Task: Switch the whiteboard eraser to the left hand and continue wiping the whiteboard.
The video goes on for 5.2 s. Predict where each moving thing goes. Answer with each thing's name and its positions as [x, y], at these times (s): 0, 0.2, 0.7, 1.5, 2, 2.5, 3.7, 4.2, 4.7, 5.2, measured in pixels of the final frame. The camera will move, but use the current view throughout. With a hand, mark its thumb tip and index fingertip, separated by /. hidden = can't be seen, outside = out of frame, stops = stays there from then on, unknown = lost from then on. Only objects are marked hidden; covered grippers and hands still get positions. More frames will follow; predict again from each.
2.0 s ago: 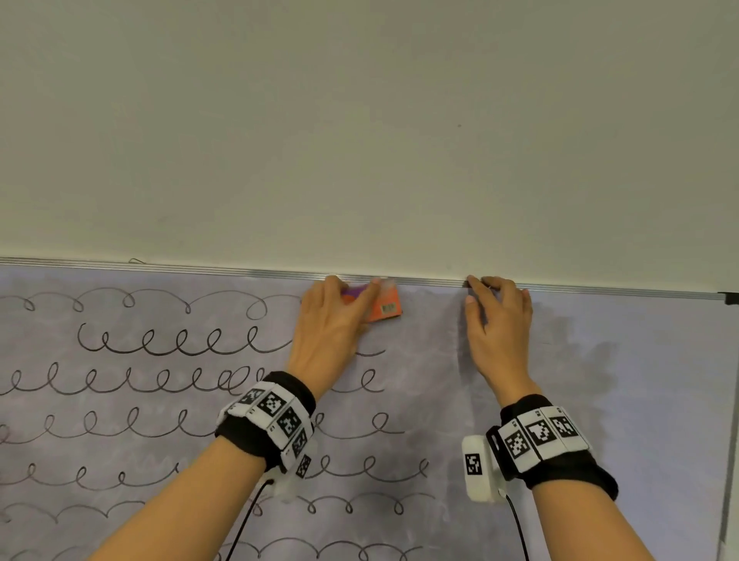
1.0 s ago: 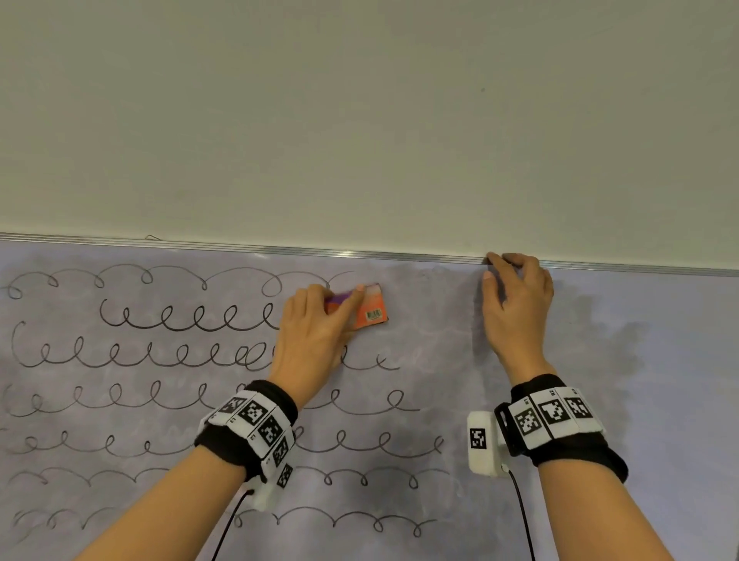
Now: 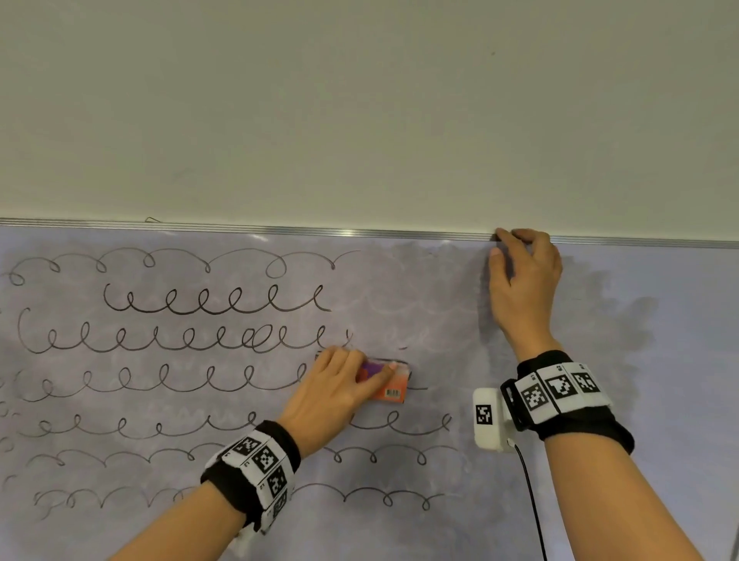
orange and purple whiteboard eraser: [372, 378] [367, 350] [376, 351] [403, 419] [413, 423] [425, 425] [429, 457] [424, 463] [382, 422] [367, 412]
left hand: [346, 389]/[384, 359] [351, 366]/[378, 328] [360, 370]/[383, 330] [381, 425]/[416, 408] [395, 430]/[423, 418] [416, 424]/[441, 412] [409, 462]/[441, 447] [406, 469]/[438, 451] [358, 432]/[395, 404] [343, 427]/[379, 392]

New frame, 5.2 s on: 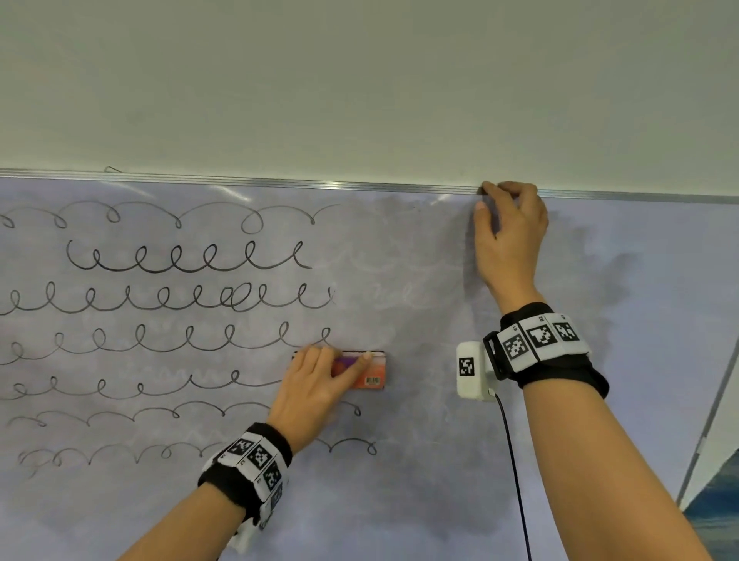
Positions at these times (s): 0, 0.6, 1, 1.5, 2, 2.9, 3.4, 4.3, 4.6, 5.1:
orange and purple whiteboard eraser: [350, 369] [348, 385] [346, 426] [355, 433] [348, 362] [326, 340] [312, 313] [326, 252] [308, 221] [251, 217]
left hand: [327, 384]/[362, 350] [324, 398]/[360, 370] [323, 428]/[352, 419] [337, 434]/[363, 431] [328, 371]/[361, 348] [314, 348]/[343, 323] [299, 320]/[326, 291] [316, 269]/[337, 229] [306, 241]/[310, 193] [246, 237]/[247, 189]
right hand: [486, 201]/[485, 185] [484, 200]/[485, 184] [483, 200]/[484, 186] [483, 201]/[484, 187] [481, 201]/[483, 188] [480, 202]/[482, 189] [479, 199]/[481, 188] [478, 189]/[478, 187] [412, 181]/[413, 192] [384, 172]/[387, 201]

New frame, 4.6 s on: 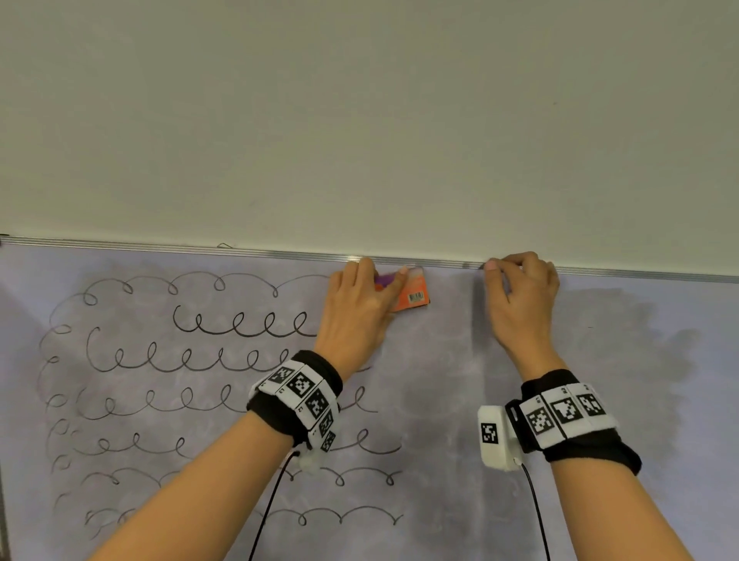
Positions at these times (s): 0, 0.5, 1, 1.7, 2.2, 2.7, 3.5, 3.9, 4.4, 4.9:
orange and purple whiteboard eraser: [393, 293] [342, 287] [321, 300] [332, 285] [357, 350] [336, 365] [349, 460] [357, 467] [378, 458] [379, 462]
left hand: [389, 310]/[397, 269] [334, 305]/[342, 264] [317, 318]/[319, 277] [330, 308]/[329, 265] [340, 351]/[370, 330] [315, 371]/[343, 342] [339, 455]/[361, 449] [350, 458]/[371, 456] [371, 453]/[388, 448] [372, 463]/[388, 457]
right hand: [495, 263]/[486, 268] [468, 254]/[464, 276] stops

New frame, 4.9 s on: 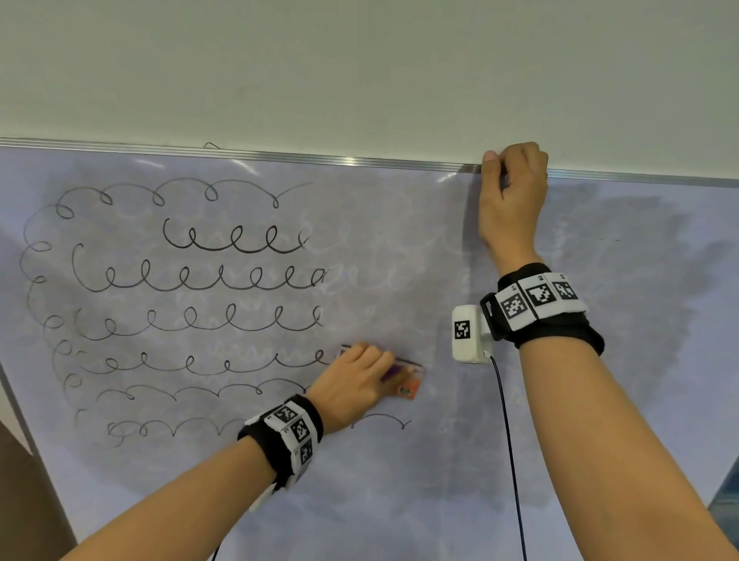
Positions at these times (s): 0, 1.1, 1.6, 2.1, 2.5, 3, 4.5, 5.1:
orange and purple whiteboard eraser: [390, 375] [344, 280] [256, 180] [315, 227] [224, 198] [225, 218] [277, 274] [293, 263]
left hand: [384, 375]/[399, 370] [343, 294]/[347, 256] [268, 204]/[246, 156] [312, 245]/[314, 198] [239, 224]/[204, 173] [231, 235]/[217, 190] [269, 286]/[284, 246] [283, 275]/[299, 236]
right hand: [493, 156]/[486, 178] [495, 157]/[489, 177] [494, 156]/[488, 177] [495, 155]/[488, 175] [490, 153]/[486, 175] [383, 146]/[383, 169] stops

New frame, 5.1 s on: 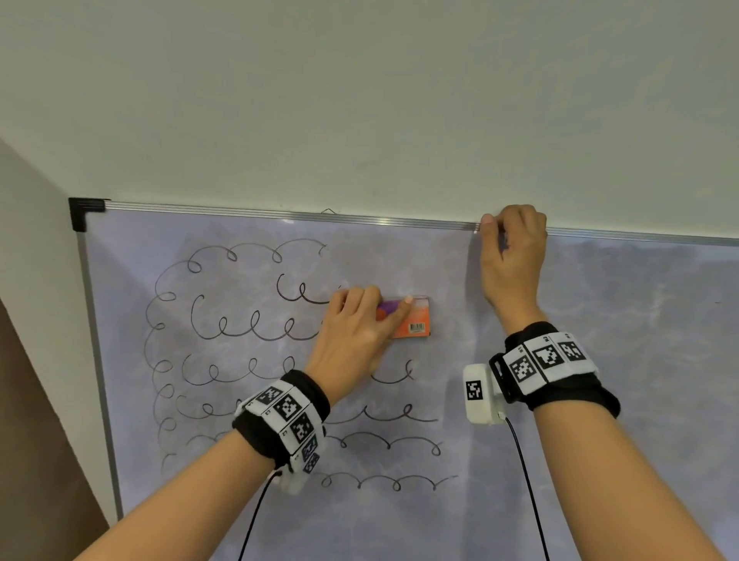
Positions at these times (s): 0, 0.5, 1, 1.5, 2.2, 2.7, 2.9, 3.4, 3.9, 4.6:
orange and purple whiteboard eraser: [394, 318] [379, 355] [380, 406] [398, 427] [419, 428] [444, 432] [427, 502] [423, 474] [322, 341] [252, 275]
left hand: [382, 329]/[403, 293] [366, 367]/[390, 335] [363, 404]/[396, 385] [384, 423]/[413, 409] [407, 428]/[433, 414] [436, 429]/[453, 419] [424, 512]/[440, 505] [416, 478]/[430, 473] [328, 357]/[310, 315] [270, 296]/[243, 252]

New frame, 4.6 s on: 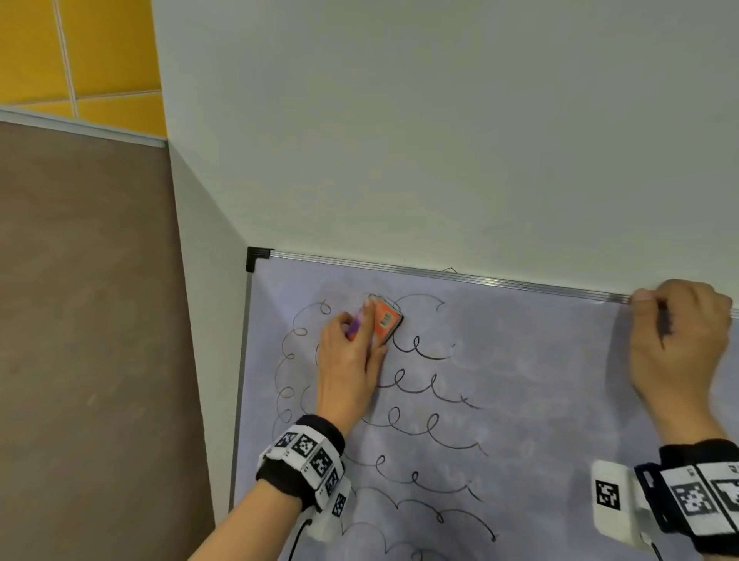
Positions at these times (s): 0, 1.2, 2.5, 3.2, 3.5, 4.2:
orange and purple whiteboard eraser: [372, 323] [383, 321] [397, 328] [440, 395] [379, 340] [397, 360]
left hand: [386, 344]/[368, 301] [403, 343]/[378, 297] [409, 352]/[388, 305] [445, 419]/[445, 368] [391, 363]/[371, 318] [402, 380]/[399, 337]

